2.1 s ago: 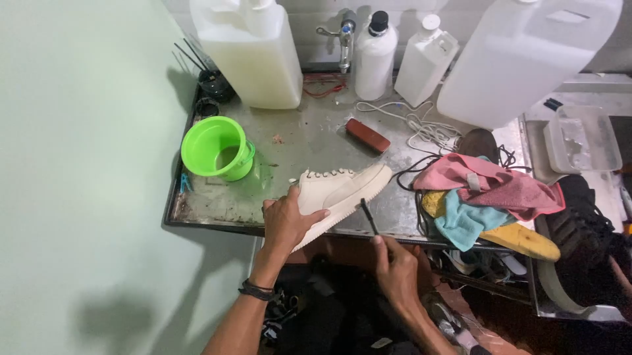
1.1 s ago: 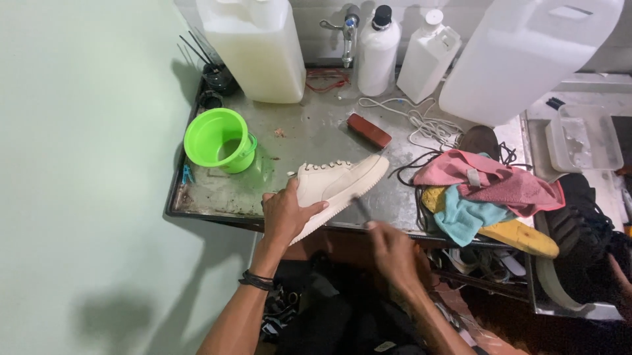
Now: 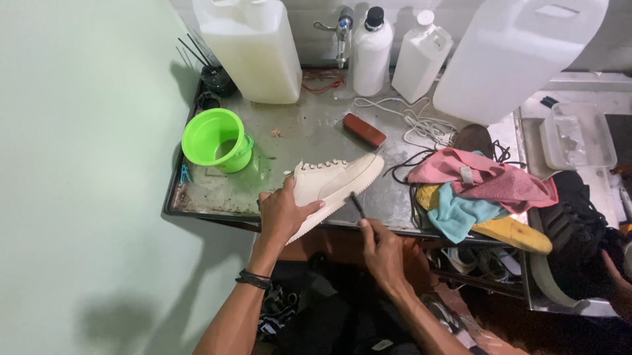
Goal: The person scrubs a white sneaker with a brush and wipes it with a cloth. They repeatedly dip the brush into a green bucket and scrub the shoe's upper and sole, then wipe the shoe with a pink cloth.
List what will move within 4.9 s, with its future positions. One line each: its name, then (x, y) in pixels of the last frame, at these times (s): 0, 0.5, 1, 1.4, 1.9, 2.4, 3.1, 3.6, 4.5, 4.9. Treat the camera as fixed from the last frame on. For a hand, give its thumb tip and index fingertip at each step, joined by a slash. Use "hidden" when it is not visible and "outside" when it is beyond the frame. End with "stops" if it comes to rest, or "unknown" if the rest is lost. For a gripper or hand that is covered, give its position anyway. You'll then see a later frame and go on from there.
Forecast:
thin black brush: (359, 209) (346, 218) (346, 216) (362, 203) (345, 216) (344, 216) (339, 220) (336, 218) (354, 207) (343, 217)
right hand: (363, 224)/(358, 226) (349, 232)/(346, 237) (351, 228)/(349, 237) (365, 219)/(359, 227) (352, 227)/(349, 233) (351, 229)/(349, 237) (345, 232)/(342, 246) (344, 231)/(342, 238) (360, 218)/(359, 232) (352, 230)/(354, 238)

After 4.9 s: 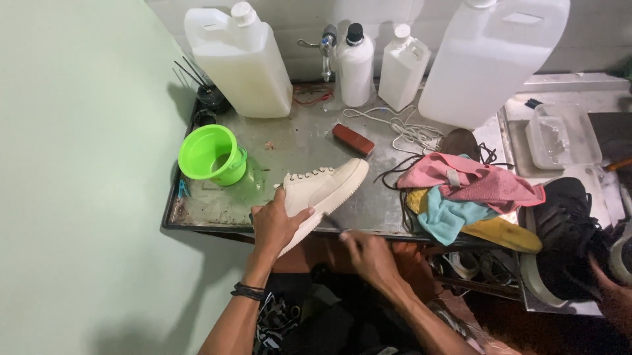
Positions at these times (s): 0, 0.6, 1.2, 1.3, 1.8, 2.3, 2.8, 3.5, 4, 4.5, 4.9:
thin black brush: (334, 224) (354, 206) (337, 218) (353, 207) (349, 209) (340, 216) (337, 216) (338, 215) (340, 214) (350, 210) (345, 213)
right hand: (342, 236)/(345, 245) (357, 219)/(353, 227) (347, 230)/(346, 240) (359, 218)/(352, 227) (358, 218)/(355, 218) (348, 228)/(345, 230) (346, 229)/(342, 231) (348, 226)/(345, 232) (351, 228)/(348, 234) (358, 221)/(352, 228) (355, 225)/(351, 231)

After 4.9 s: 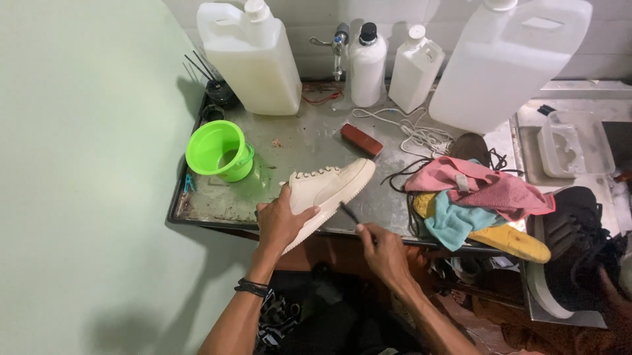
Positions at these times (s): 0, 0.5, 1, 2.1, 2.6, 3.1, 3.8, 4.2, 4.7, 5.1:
white sneaker: (319, 196) (318, 196) (316, 197) (318, 196) (319, 196) (321, 197) (347, 184) (345, 185) (341, 196) (324, 196)
thin black brush: (352, 215) (353, 213) (338, 223) (358, 208) (360, 207) (380, 173) hidden hidden (238, 142) (377, 201)
left hand: (319, 210)/(292, 195) (318, 210)/(291, 192) (316, 209)/(290, 193) (316, 210)/(291, 194) (318, 210)/(292, 195) (317, 210)/(294, 195) (318, 217)/(309, 206) (307, 216)/(308, 219) (324, 213)/(307, 207) (323, 210)/(297, 192)
right hand: (361, 228)/(357, 233) (361, 226)/(355, 233) (346, 235)/(345, 245) (366, 221)/(360, 229) (366, 222)/(360, 231) (383, 191)/(382, 186) (229, 150)/(227, 156) (227, 159)/(232, 162) (253, 153)/(252, 152) (386, 216)/(389, 213)

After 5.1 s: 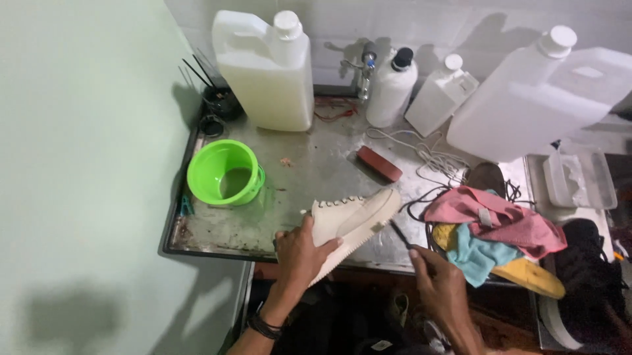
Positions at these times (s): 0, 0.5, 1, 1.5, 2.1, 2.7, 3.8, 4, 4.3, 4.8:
thin black brush: (401, 236) (370, 252) (355, 260) (365, 253) (355, 259) (367, 254) (362, 256) (350, 270) (364, 257) (370, 252)
left hand: (340, 242)/(311, 221) (340, 241)/(312, 228) (340, 240)/(311, 228) (340, 241)/(312, 228) (343, 243)/(314, 223) (342, 244)/(316, 234) (337, 241)/(309, 232) stops
right hand: (413, 255)/(412, 249) (383, 270)/(381, 273) (367, 278)/(365, 280) (377, 271)/(370, 263) (366, 274)/(374, 293) (382, 273)/(375, 266) (373, 273)/(370, 286) (361, 282)/(360, 297) (374, 273)/(369, 282) (380, 268)/(391, 289)

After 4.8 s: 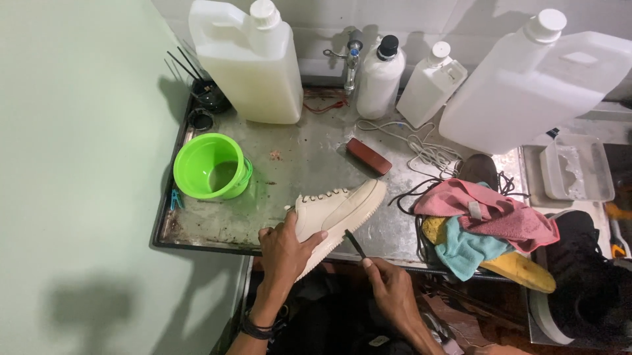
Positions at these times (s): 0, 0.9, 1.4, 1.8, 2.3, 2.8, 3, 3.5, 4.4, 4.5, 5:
thin black brush: (357, 246) (342, 257) (358, 244) (368, 239) (360, 243) (354, 250) (368, 239) (359, 246) (339, 261) (360, 246) (339, 260)
right hand: (366, 261)/(377, 282) (350, 272)/(355, 287) (368, 261)/(362, 264) (377, 258)/(371, 257) (371, 262)/(366, 259) (363, 266)/(359, 273) (374, 259)/(373, 261) (368, 264)/(364, 272) (348, 274)/(367, 293) (368, 258)/(361, 269) (350, 274)/(356, 293)

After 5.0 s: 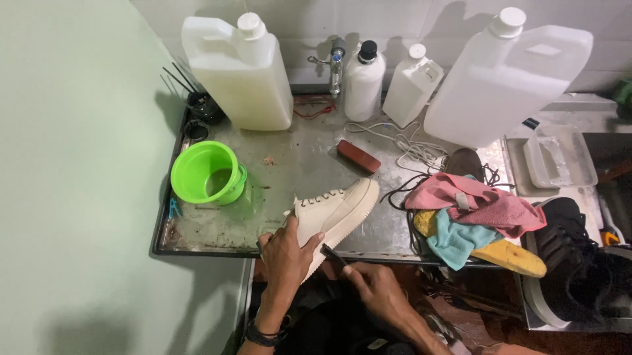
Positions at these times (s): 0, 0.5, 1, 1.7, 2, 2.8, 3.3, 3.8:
white sneaker: (324, 222) (324, 220) (323, 220) (320, 220) (320, 219) (322, 220) (322, 220) (337, 215)
thin black brush: (335, 256) (347, 249) (344, 251) (347, 242) (352, 239) (358, 231) (509, 201) (339, 239)
pink cloth: (476, 204) (476, 204) (476, 204) (476, 204) (476, 204) (476, 204) (474, 201) (383, 227)
left hand: (322, 235)/(299, 229) (321, 234)/(298, 225) (320, 235)/(295, 222) (318, 232)/(294, 225) (318, 232)/(294, 226) (319, 234)/(295, 228) (319, 234)/(296, 231) (326, 241)/(316, 230)
right hand: (346, 268)/(353, 287) (356, 262)/(367, 280) (354, 264)/(358, 280) (360, 253)/(355, 261) (360, 252)/(358, 266) (368, 243)/(363, 246) (503, 212)/(503, 206) (343, 250)/(340, 245)

